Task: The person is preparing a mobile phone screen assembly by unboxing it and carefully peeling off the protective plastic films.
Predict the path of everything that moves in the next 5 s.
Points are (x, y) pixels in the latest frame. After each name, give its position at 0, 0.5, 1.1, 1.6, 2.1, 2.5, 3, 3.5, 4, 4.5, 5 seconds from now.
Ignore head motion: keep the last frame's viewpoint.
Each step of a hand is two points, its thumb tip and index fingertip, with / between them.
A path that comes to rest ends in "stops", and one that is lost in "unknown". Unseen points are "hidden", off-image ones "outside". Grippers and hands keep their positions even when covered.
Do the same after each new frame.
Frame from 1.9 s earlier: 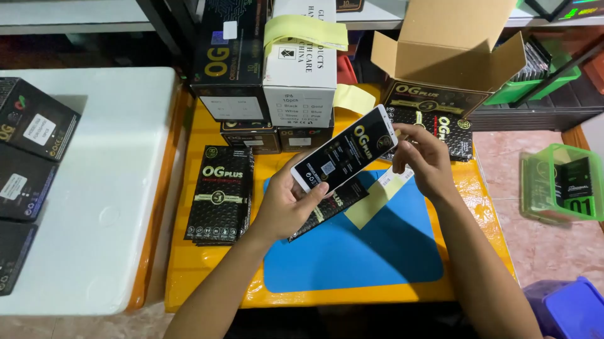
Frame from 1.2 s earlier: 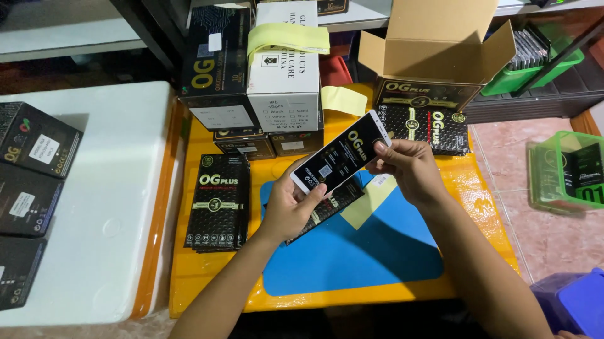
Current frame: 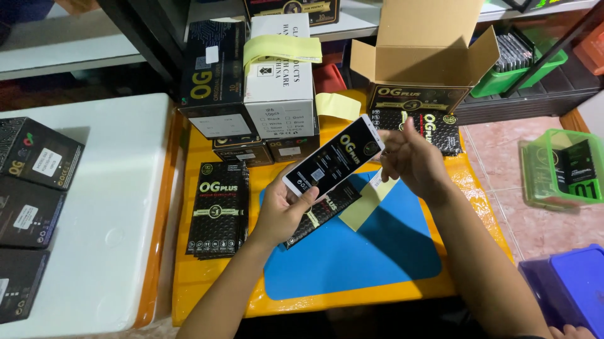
phone screen assembly with blue film: (334, 160) (350, 180) (330, 168) (308, 158) (316, 162) (317, 163) (318, 163) (316, 162) (317, 162) stops
left hand: (315, 192)/(312, 165) (317, 185)/(338, 181) (319, 184)/(317, 169) (319, 199)/(300, 159) (334, 205)/(313, 160) (335, 205)/(313, 160) (339, 205)/(314, 160) (334, 202)/(311, 160) (334, 204)/(312, 159) (336, 206)/(314, 162) (338, 210)/(316, 164)
right hand: (406, 120)/(367, 137) (387, 166)/(388, 160) (381, 145)/(382, 146) (386, 175)/(382, 172) (385, 177)/(380, 172) (384, 174)/(380, 170) (384, 173)/(380, 168) (386, 175)/(381, 171) stops

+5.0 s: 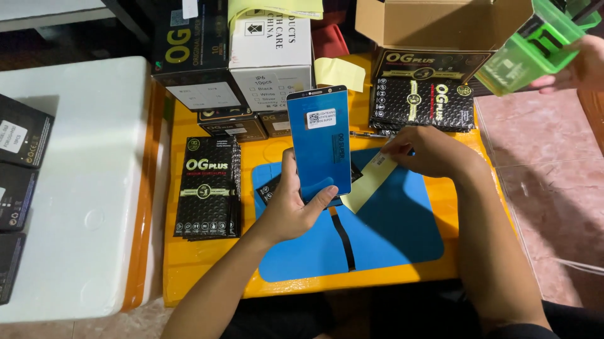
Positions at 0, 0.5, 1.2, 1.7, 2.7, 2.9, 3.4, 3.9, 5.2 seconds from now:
phone screen assembly with blue film: (321, 143) (321, 145) (318, 144) (302, 137) (265, 130) (262, 130) (261, 125) (269, 121) (263, 124)
small white barcode sticker: (379, 160) (383, 160) (386, 191) (365, 137) (327, 151) (321, 157) (309, 149) (312, 145) (318, 146)
left hand: (338, 195)/(314, 144) (337, 197)/(313, 143) (338, 192)/(315, 144) (327, 183)/(295, 130) (315, 185)/(258, 135) (313, 184)/(255, 136) (310, 181)/(257, 135) (310, 176)/(267, 131) (310, 179)/(267, 137)
right hand: (390, 158)/(384, 153) (384, 162)/(387, 156) (394, 189)/(398, 186) (383, 145)/(378, 145) (329, 191)/(323, 178) (323, 194)/(322, 178) (316, 185)/(308, 172) (316, 184)/(313, 172) (319, 182)/(317, 174)

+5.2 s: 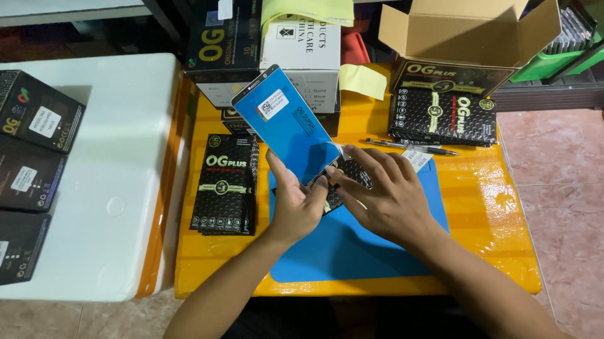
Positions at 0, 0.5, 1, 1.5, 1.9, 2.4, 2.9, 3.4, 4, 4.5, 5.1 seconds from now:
phone screen assembly with blue film: (286, 125) (289, 127) (283, 124) (287, 125) (288, 127) (292, 123) (288, 117) (297, 109) (322, 110) (349, 131) (363, 167)
left hand: (328, 182)/(288, 138) (329, 179)/(288, 133) (325, 179)/(282, 134) (331, 178)/(290, 132) (332, 179)/(294, 136) (329, 177)/(296, 136) (327, 172)/(293, 125) (322, 169)/(302, 123) (318, 166)/(311, 137) (340, 184)/(332, 141) (337, 203)/(349, 159)
right hand: (338, 186)/(336, 178) (339, 188)/(339, 182) (339, 185)/(335, 176) (342, 181)/(337, 176) (344, 179)/(340, 179) (341, 182)/(339, 179) (338, 186)/(331, 167) (335, 193)/(329, 168) (334, 195)/(332, 173) (360, 178)/(365, 176) (373, 175)/(376, 178)

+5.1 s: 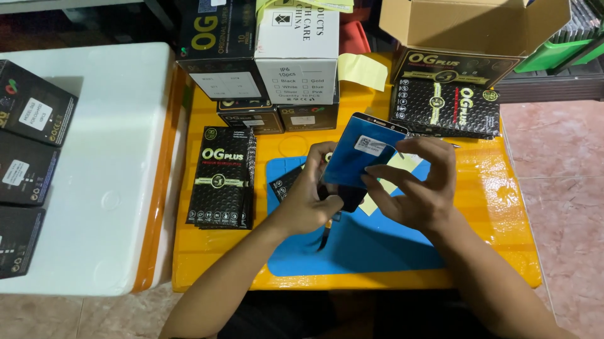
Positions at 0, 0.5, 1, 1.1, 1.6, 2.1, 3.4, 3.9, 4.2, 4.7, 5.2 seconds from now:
phone screen assembly with blue film: (361, 160) (352, 179) (334, 171) (331, 169) (335, 167) (339, 170) (336, 176) (314, 164) (321, 164) (324, 156) (330, 164)
ballpoint pen: (452, 145) (452, 145) (452, 145) (452, 145) (452, 145) (452, 145) (452, 145) (452, 145) (404, 151) (472, 159) (430, 200)
small white barcode sticker: hidden hidden (378, 172) (360, 182) (350, 175) hidden (340, 186) (317, 171) (326, 170) (331, 163) (341, 169)
left hand: (334, 197)/(346, 152) (352, 204)/(350, 167) (336, 173)/(333, 153) (330, 170)/(328, 146) (339, 176)/(335, 143) (346, 187)/(334, 154) (323, 177)/(323, 144) (296, 155)/(300, 121) (301, 161)/(304, 128) (312, 166)/(307, 135) (326, 179)/(326, 150)
right hand: (370, 168)/(374, 171) (378, 167)/(379, 167) (392, 164)/(397, 156) (366, 174)/(371, 167) (347, 181)/(360, 166) (362, 174)/(374, 163) (357, 177)/(363, 166) (417, 149)/(416, 144) (424, 151)/(419, 146) (427, 134)/(447, 145) (358, 175)/(373, 171)

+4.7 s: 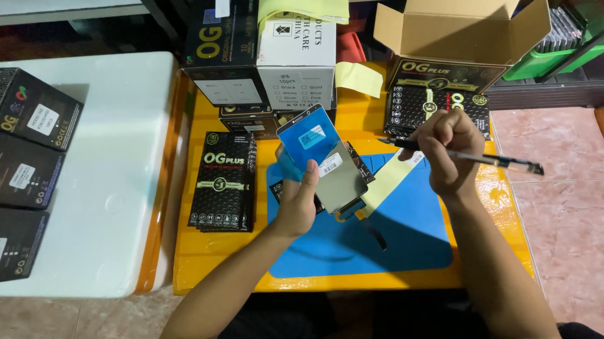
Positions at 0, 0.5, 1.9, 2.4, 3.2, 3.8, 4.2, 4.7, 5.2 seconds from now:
phone screen assembly with blue film: (323, 158) (328, 166) (329, 170) (329, 170) (327, 170) (330, 169) (324, 163) (330, 167) (338, 171)
ballpoint pen: (461, 155) (420, 193) (418, 194) (420, 196) (419, 198) (428, 189) (401, 111) (376, 151) (384, 161)
small white barcode sticker: (329, 165) (340, 171) (342, 174) (342, 174) (340, 174) (342, 173) (335, 168) hidden hidden
left hand: (311, 167)/(306, 138) (325, 181)/(325, 153) (329, 191)/(303, 158) (330, 193)/(307, 156) (329, 190)/(306, 152) (332, 189)/(319, 153) (330, 185)/(294, 143) (301, 185)/(304, 136) (324, 159)/(306, 139)
right hand: (420, 136)/(440, 147) (356, 176)/(370, 172) (360, 162)/(370, 180) (362, 159)/(374, 182) (358, 160)/(369, 179) (366, 158)/(376, 175) (391, 136)/(403, 150) (384, 163)/(399, 154) (363, 180)/(356, 155)

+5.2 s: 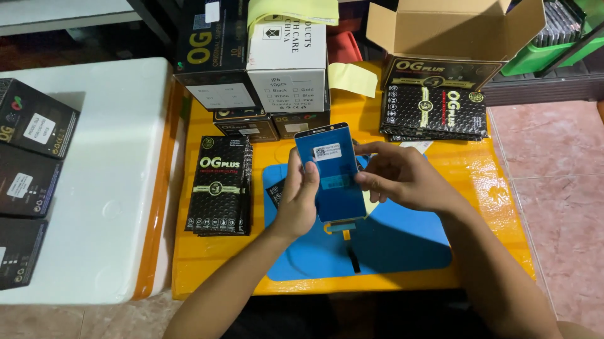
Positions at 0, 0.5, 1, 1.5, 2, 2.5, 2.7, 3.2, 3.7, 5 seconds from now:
phone screen assembly with blue film: (332, 173) (314, 165) (344, 183) (407, 137) (423, 101) (409, 108) (408, 104) (370, 126) hidden hidden
black OG Plus sleeve: (277, 193) (277, 193) (277, 193) (319, 184) (326, 180) (320, 171) (321, 175) (319, 171) (297, 159) (219, 184)
ballpoint pen: (379, 161) (388, 173) stops
left hand: (317, 162)/(299, 142) (298, 158)/(305, 166) (338, 171)/(345, 146) (353, 199)/(325, 153) (356, 197)/(326, 140) (355, 189)/(321, 134) (355, 192)/(324, 140) (355, 188)/(316, 133) (332, 173)/(287, 128) (341, 179)/(324, 155)
right hand: (358, 181)/(351, 156) (351, 195)/(333, 167) (367, 177)/(363, 123) (435, 119)/(440, 82) (457, 102)/(483, 70) (444, 101)/(465, 75) (443, 102)/(468, 75) (385, 135)/(399, 98) (355, 164)/(347, 134) (376, 143)/(374, 121)

